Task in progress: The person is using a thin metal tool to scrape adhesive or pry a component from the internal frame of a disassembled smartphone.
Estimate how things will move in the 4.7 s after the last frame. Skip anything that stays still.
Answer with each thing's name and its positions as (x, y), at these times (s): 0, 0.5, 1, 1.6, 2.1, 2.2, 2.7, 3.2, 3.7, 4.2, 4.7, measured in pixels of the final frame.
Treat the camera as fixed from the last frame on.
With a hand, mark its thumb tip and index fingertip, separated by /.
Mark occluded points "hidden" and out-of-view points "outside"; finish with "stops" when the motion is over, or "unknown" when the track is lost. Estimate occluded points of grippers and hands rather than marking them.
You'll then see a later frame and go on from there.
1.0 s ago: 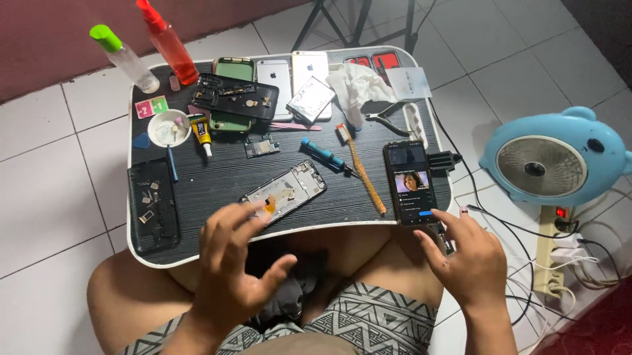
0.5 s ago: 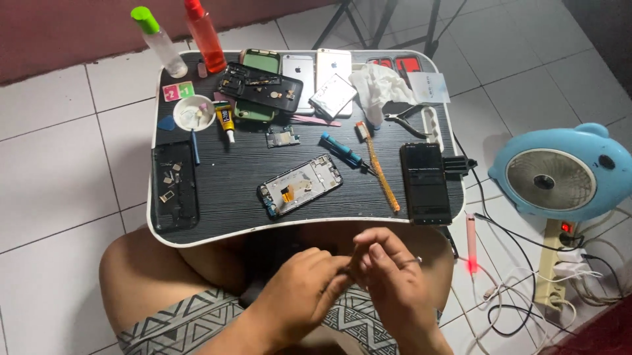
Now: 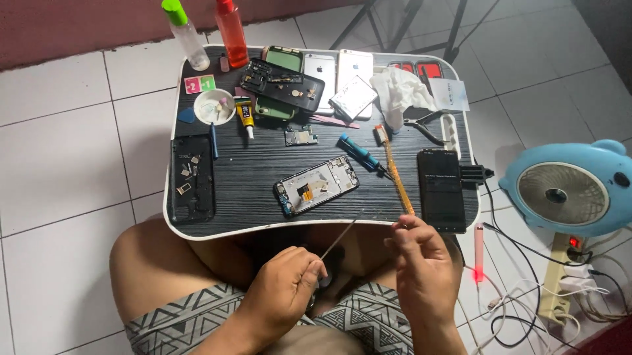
thin metal tool: (337, 241) (334, 233) (339, 192) (337, 187) (335, 188) (335, 189) (335, 188) (333, 188) (329, 185) stops
left hand: (316, 264)/(321, 280) (326, 246)/(333, 258) (323, 247)/(330, 237) (309, 205)/(302, 164) (316, 203)/(310, 179) (316, 203)/(311, 178) (316, 203)/(312, 179) (316, 201)/(311, 178) (316, 202)/(311, 178) (317, 202)/(312, 177) (321, 206)/(310, 163)
right hand: (402, 234)/(402, 242) (379, 274)/(383, 261) (355, 205)/(342, 194) (342, 184)/(355, 192) (343, 183)/(356, 192) (343, 184)/(356, 192) (342, 179)/(355, 190) (341, 178)/(353, 192) (345, 168)/(351, 188) (352, 166)/(358, 184) (349, 164)/(357, 184)

